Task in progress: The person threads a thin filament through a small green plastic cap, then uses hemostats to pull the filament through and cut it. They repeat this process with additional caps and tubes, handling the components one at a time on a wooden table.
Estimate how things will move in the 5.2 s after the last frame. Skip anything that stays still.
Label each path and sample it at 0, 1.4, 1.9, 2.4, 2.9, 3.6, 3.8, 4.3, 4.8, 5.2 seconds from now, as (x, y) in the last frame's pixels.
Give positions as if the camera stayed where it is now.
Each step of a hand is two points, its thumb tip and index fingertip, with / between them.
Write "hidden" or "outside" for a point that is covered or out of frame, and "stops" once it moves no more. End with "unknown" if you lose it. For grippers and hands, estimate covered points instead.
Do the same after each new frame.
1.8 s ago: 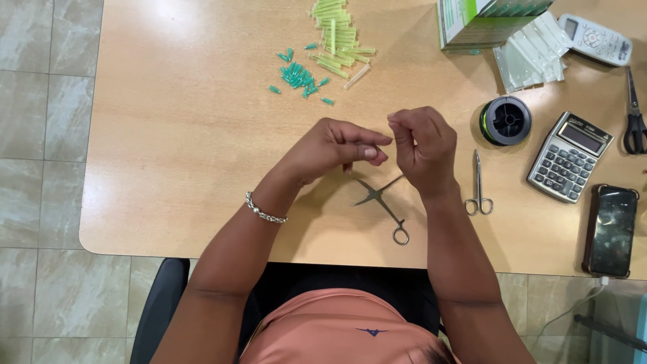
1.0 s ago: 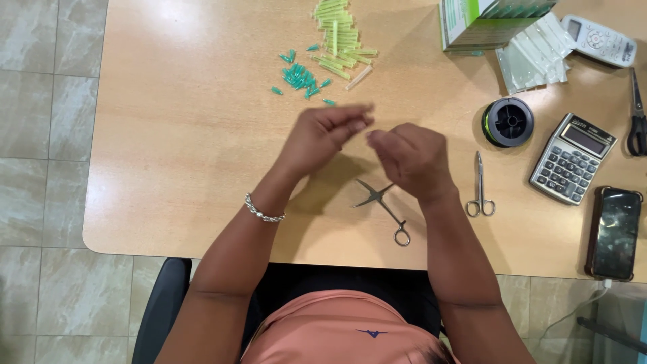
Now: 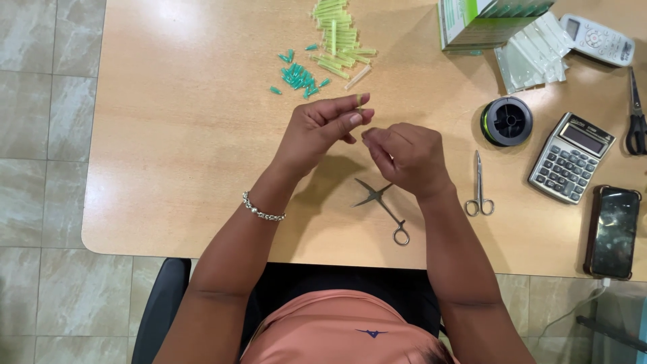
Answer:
thin needle with coiled neon line: (360, 105) (365, 109) (374, 115) (370, 128) (369, 153) (374, 135) (376, 132) stops
left hand: (362, 119)/(367, 96) (370, 123)/(372, 102) (364, 125)/(376, 113) (362, 140)/(365, 120) (364, 165)/(369, 128) (373, 150)/(372, 123) (373, 141)/(373, 129) (360, 129)/(364, 126) (362, 133)/(366, 130) (362, 134)/(367, 132)
right hand: (370, 134)/(377, 143) (377, 126)/(374, 132) (383, 126)/(380, 132) (390, 121)/(389, 123) (371, 154)/(368, 149) (378, 133)/(381, 133) (382, 131)/(383, 131) (362, 141)/(380, 108) (371, 143)/(364, 120) (366, 146)/(366, 118)

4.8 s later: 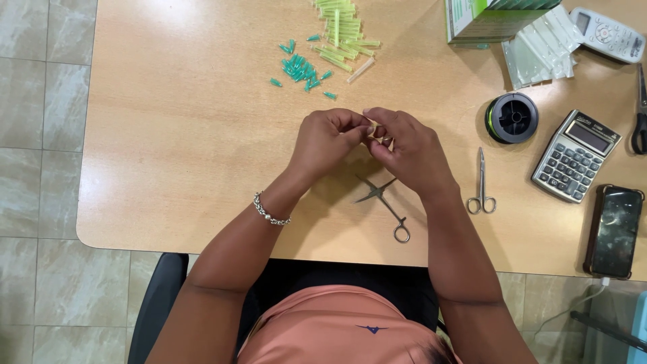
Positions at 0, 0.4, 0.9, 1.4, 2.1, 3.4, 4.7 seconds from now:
clear plastic needle cap: (361, 70) (361, 70) (361, 70) (361, 70) (361, 70) (416, 102) (408, 107)
thin needle with coiled neon line: (372, 128) (376, 127) (366, 131) (369, 134) (394, 114) (432, 101) (423, 105)
left hand: (367, 130)/(370, 126) (367, 131)/(371, 128) (362, 137)/(365, 134) (365, 141)/(366, 139) (389, 115)/(383, 118) (413, 102)/(421, 97) (392, 107)/(410, 100)
right hand: (376, 140)/(369, 116) (371, 143)/(371, 114) (364, 149)/(364, 120) (369, 136)/(367, 128) (404, 111)/(403, 113) (446, 96)/(444, 100) (421, 113)/(430, 91)

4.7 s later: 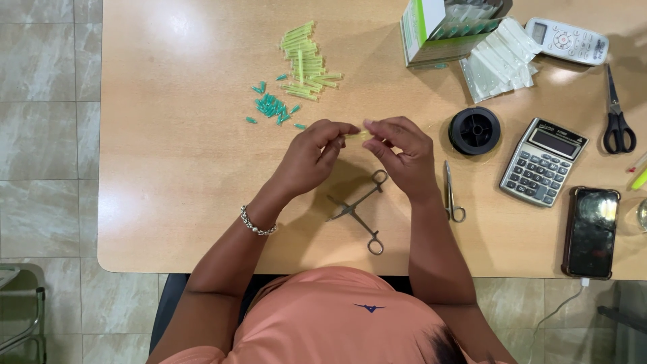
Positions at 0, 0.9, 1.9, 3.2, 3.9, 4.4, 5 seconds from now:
clear plastic needle cap: (354, 136) (351, 151) hidden hidden hidden hidden hidden
thin needle with coiled neon line: (365, 134) (358, 150) (354, 148) hidden hidden hidden hidden
left hand: (339, 138)/(354, 131) (353, 153)/(356, 153) (352, 141)/(364, 142) (296, 62)/(298, 57) (318, 52)/(315, 51) (365, 114)/(366, 111) (358, 147)/(361, 127)
right hand: (363, 142)/(368, 123) (356, 156)/(360, 143) (355, 148)/(359, 140) (358, 135)/(358, 132) (373, 127)/(373, 124) (477, 62)/(475, 53) (379, 136)/(383, 128)

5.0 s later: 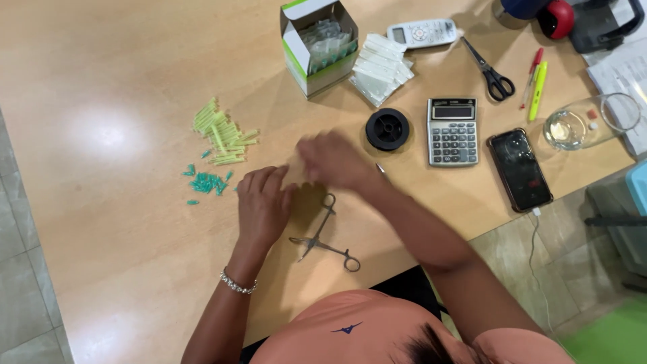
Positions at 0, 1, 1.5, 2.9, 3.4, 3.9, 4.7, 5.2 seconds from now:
black spool of neon green line: (387, 129) (367, 149) (352, 163) (388, 127) (389, 128) (386, 136) (399, 130) (384, 135)
length of neon green line: hidden hidden hidden (247, 178) (97, 218) hidden hidden hidden
left hand: (292, 186)/(286, 168) (308, 198)/(305, 185) (328, 191)/(330, 176) (143, 211)/(142, 213) (22, 232)/(22, 233) outside outside (261, 192)/(235, 164)
right hand: (310, 167)/(309, 159) (350, 174)/(373, 116) (336, 194)/(364, 132) (402, 127)/(393, 130) (400, 132)/(399, 121) (378, 163)/(384, 127) (374, 161)/(395, 119) (362, 159)/(388, 125)

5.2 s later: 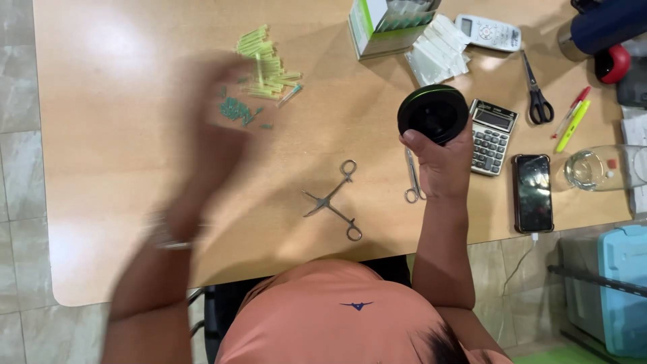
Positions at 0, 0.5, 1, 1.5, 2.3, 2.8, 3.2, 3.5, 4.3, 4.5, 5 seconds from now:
black spool of neon green line: (433, 114) (427, 115) (420, 114) (414, 118) stops
small steel scissors: (413, 179) (413, 179) (413, 179) (412, 178) (401, 169) (400, 162) (403, 165) (405, 167) (410, 174) stops
needle with green hub: (296, 89) (296, 89) (296, 89) (296, 89) (296, 89) (296, 89) (296, 89) (296, 89) (296, 89) (303, 97) (334, 131)
clear plastic needle cap: (286, 98) (286, 98) (286, 98) (286, 98) (286, 98) (286, 98) (286, 98) (286, 98) (304, 117) (309, 122) (323, 136)
length of neon green line: hidden (399, 137) (393, 132) (393, 133) (394, 135) (393, 130) (412, 161) (394, 154) (429, 112) hidden hidden
left hand: (301, 131)/(285, 94) (396, 141)/(397, 133) (390, 132)/(390, 131) (389, 134)/(389, 132) (389, 135)/(389, 133) (389, 133)/(389, 128) (406, 163)/(405, 151) (383, 158)/(386, 148) (292, 105)/(288, 90) (296, 106)/(292, 99) (321, 140)/(318, 128)
right hand: (405, 131)/(443, 104) (407, 129)/(440, 113) (405, 121)/(442, 115) (415, 191)/(433, 175) (405, 169)/(396, 177) (398, 179)/(399, 173) (393, 184)/(411, 153) (367, 157)/(382, 143) (440, 91)/(447, 91) (400, 98)/(406, 94) (340, 129)/(340, 122)

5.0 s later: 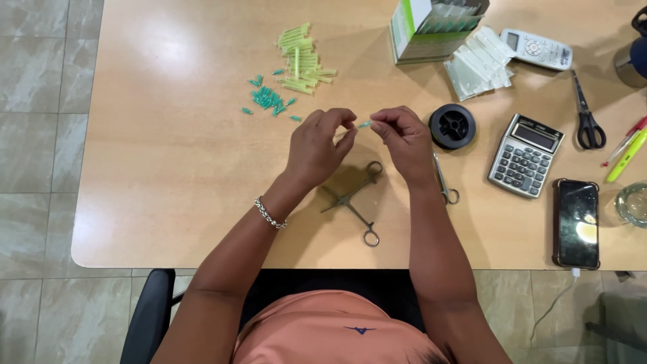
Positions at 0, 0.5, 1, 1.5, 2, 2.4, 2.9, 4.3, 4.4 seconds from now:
needle with green hub: (365, 124) (362, 126) (361, 130) (428, 99) (357, 124) (351, 131) (319, 104) (319, 110) (318, 109)
clear plastic needle cap: (353, 128) (351, 128) (347, 133) (319, 112) (320, 136) stops
length of neon green line: hidden hidden hidden hidden hidden hidden (383, 120) (347, 141) (348, 140)
left hand: (350, 132)/(349, 119) (350, 135)/(351, 125) (349, 135)/(346, 139) (317, 118)/(324, 117) (349, 131)/(346, 122) (348, 131)/(346, 127) (318, 110)/(318, 96) (323, 112)/(320, 105) (322, 112)/(320, 105)
right hand: (371, 121)/(372, 114) (366, 120)/(364, 120) (365, 124)/(366, 124) (432, 101)/(435, 98) (361, 123)/(365, 120) (353, 131)/(356, 125) (386, 119)/(387, 118) (352, 140)/(351, 140) (354, 140)/(353, 140)

